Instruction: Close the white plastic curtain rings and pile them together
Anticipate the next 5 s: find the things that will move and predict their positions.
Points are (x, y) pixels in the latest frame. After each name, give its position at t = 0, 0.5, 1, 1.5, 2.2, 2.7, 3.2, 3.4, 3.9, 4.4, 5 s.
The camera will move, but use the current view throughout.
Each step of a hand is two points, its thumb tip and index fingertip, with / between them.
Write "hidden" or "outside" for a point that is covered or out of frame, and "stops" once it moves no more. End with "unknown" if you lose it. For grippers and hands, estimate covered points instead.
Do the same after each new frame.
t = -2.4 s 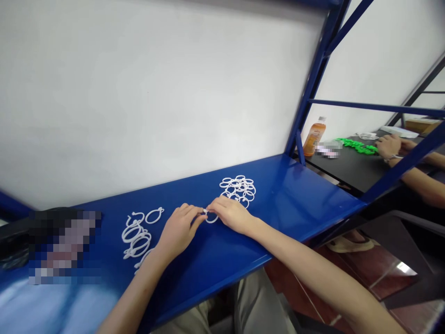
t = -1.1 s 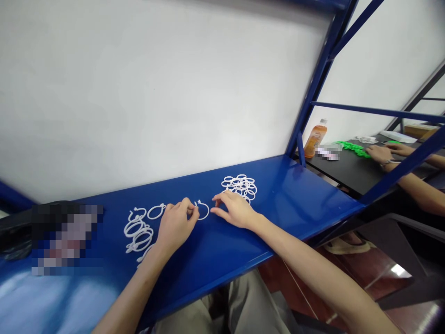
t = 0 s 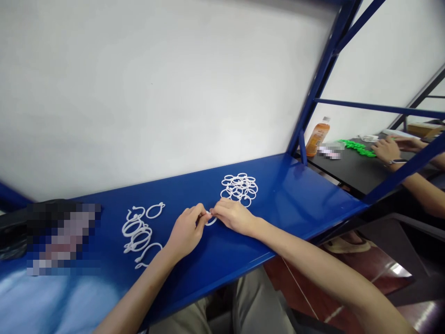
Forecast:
white plastic curtain ring: (210, 219) (225, 194) (248, 181) (253, 175) hidden hidden hidden hidden hidden hidden hidden
white plastic curtain ring: (154, 211) (154, 211) hidden hidden (168, 208) (205, 211) (210, 219) (208, 223) (230, 185) hidden hidden
white plastic curtain ring: (136, 214) (136, 214) (136, 214) (136, 214) (136, 214) (136, 214) (136, 214) (136, 214) (159, 210) (179, 206) (199, 212)
left hand: (208, 214)/(204, 222) (200, 206)/(199, 207) (178, 206)/(174, 202) (176, 206)/(174, 202) (169, 207)/(169, 205) (205, 207)/(207, 202) (206, 210)/(208, 212) (207, 216)/(207, 218) (166, 202)/(163, 197) (183, 206)/(186, 200) (204, 213)/(203, 216)
right hand: (213, 214)/(212, 217) (227, 190)/(225, 191) (248, 179)/(246, 180) (254, 173)/(252, 175) (245, 178)/(242, 179) (213, 209)/(210, 204) (213, 212)/(211, 215) (214, 216)/(211, 221) (233, 182)/(231, 181) (237, 180)/(237, 182) (216, 204)/(217, 205)

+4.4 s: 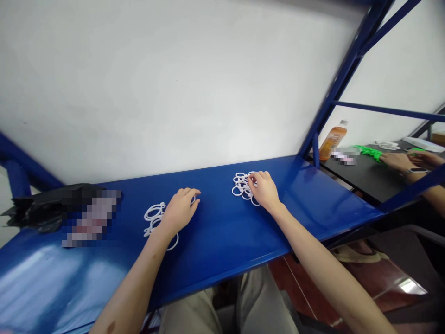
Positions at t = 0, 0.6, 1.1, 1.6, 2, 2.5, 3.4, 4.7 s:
white plastic curtain ring: (194, 198) (214, 205) (216, 206) (218, 208) (222, 199) (264, 179) hidden hidden
white plastic curtain ring: (153, 212) (153, 212) (153, 212) (153, 212) (153, 212) (169, 207) (195, 200) (221, 198)
white plastic curtain ring: hidden (159, 223) (159, 223) (159, 223) (159, 223) hidden hidden (209, 197)
left hand: (196, 198)/(198, 193) (216, 207)/(214, 210) (218, 210)/(220, 200) (220, 212)/(221, 203) (218, 207)/(216, 192) (174, 199)/(172, 195) (199, 202)/(198, 196) (203, 196)/(203, 194)
right hand: (249, 178)/(248, 180) (228, 199)/(228, 201) (226, 206)/(221, 202) (226, 206)/(224, 207) (230, 198)/(227, 197) (261, 175)/(259, 175) (240, 188)/(238, 188) (228, 200)/(225, 198)

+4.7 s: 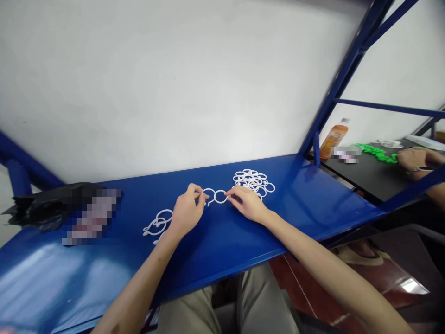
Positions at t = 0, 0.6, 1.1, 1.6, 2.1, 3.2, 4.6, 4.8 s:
white plastic curtain ring: (220, 197) (220, 201) (218, 204) (221, 208) (249, 175) hidden hidden hidden
white plastic curtain ring: (208, 196) (198, 202) hidden hidden hidden (197, 204) (216, 210) (218, 210)
left hand: (203, 195)/(203, 193) (198, 196)/(201, 194) (220, 210)/(221, 198) (223, 213)/(223, 202) (199, 202)/(203, 193) (196, 201)/(194, 200) (219, 205)/(219, 205) (221, 206)/(220, 204)
right hand: (228, 199)/(225, 197) (228, 201)/(224, 199) (225, 204)/(223, 200) (225, 204)/(226, 206) (250, 175)/(252, 177) (266, 180)/(262, 177) (221, 211)/(222, 206) (223, 208)/(223, 205)

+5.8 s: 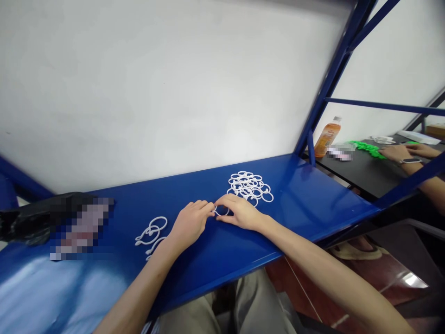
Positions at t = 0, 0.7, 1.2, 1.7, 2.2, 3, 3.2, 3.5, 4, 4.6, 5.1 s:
white plastic curtain ring: (222, 210) (248, 185) hidden hidden hidden hidden hidden hidden hidden hidden hidden
white plastic curtain ring: (159, 224) hidden hidden (196, 211) (209, 212) (218, 207) (221, 220) (225, 242) (226, 237) (264, 189) (267, 188)
white plastic curtain ring: (158, 246) (158, 246) (158, 246) (158, 246) (158, 246) (158, 246) (158, 246) (158, 246) (158, 246) (168, 245) (205, 227)
left hand: (209, 210)/(212, 214) (181, 202)/(174, 200) (190, 202)/(197, 198) (185, 209)/(192, 207) (209, 217)/(211, 206) (212, 212)/(212, 200) (211, 221)/(214, 212) (213, 245)/(219, 234) (213, 244)/(219, 242) (175, 251)/(172, 248) (205, 242)/(209, 239)
right hand: (217, 219)/(214, 207) (240, 185)/(244, 175) (245, 179)/(247, 177) (242, 183)/(242, 183) (219, 209)/(216, 204) (217, 215)/(217, 209) (217, 226)/(215, 206) (219, 250)/(216, 228) (218, 249)/(217, 230) (257, 189)/(261, 183) (260, 190)/(263, 183)

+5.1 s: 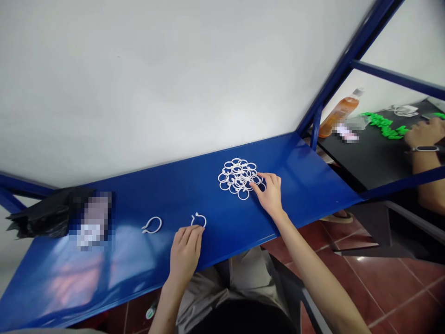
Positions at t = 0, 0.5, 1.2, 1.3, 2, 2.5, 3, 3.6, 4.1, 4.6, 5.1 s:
white plastic curtain ring: (199, 222) (203, 192) (207, 199) (207, 200) (249, 169) (258, 170) hidden hidden hidden hidden hidden
white plastic curtain ring: (154, 225) (154, 225) (154, 225) (154, 225) (154, 225) (154, 225) (154, 225) (185, 208) (208, 196) (215, 200) (235, 176)
left hand: (200, 232)/(204, 229) (206, 203)/(210, 201) (202, 199)/(203, 197) (201, 200)/(203, 200) (179, 202)/(169, 199) (178, 202)/(166, 200) (191, 204)/(182, 198) (204, 193)/(209, 189) (214, 199)/(211, 191) (221, 205)/(220, 193) (211, 196)/(207, 185)
right hand: (252, 183)/(256, 174) (207, 191)/(204, 186) (207, 197)/(208, 199) (207, 199)/(207, 202) (247, 167)/(245, 164) (257, 164)/(256, 167) (243, 171)/(241, 171) (245, 171)/(244, 173) (235, 181)/(232, 179) (220, 198)/(221, 199) (239, 176)/(239, 176)

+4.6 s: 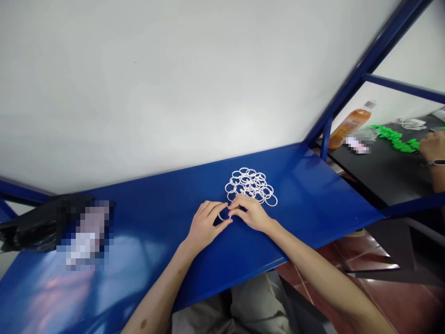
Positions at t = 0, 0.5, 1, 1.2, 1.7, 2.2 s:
white plastic curtain ring: (225, 213) (247, 187) hidden hidden hidden hidden
left hand: (229, 219)/(228, 205) (217, 208)/(213, 195) (216, 208)/(212, 196) unknown
right hand: (229, 212)/(230, 212) (250, 187)/(250, 187) (249, 182)/(251, 181) (259, 179)/(258, 180) (253, 184)/(254, 182) (254, 184)/(254, 181)

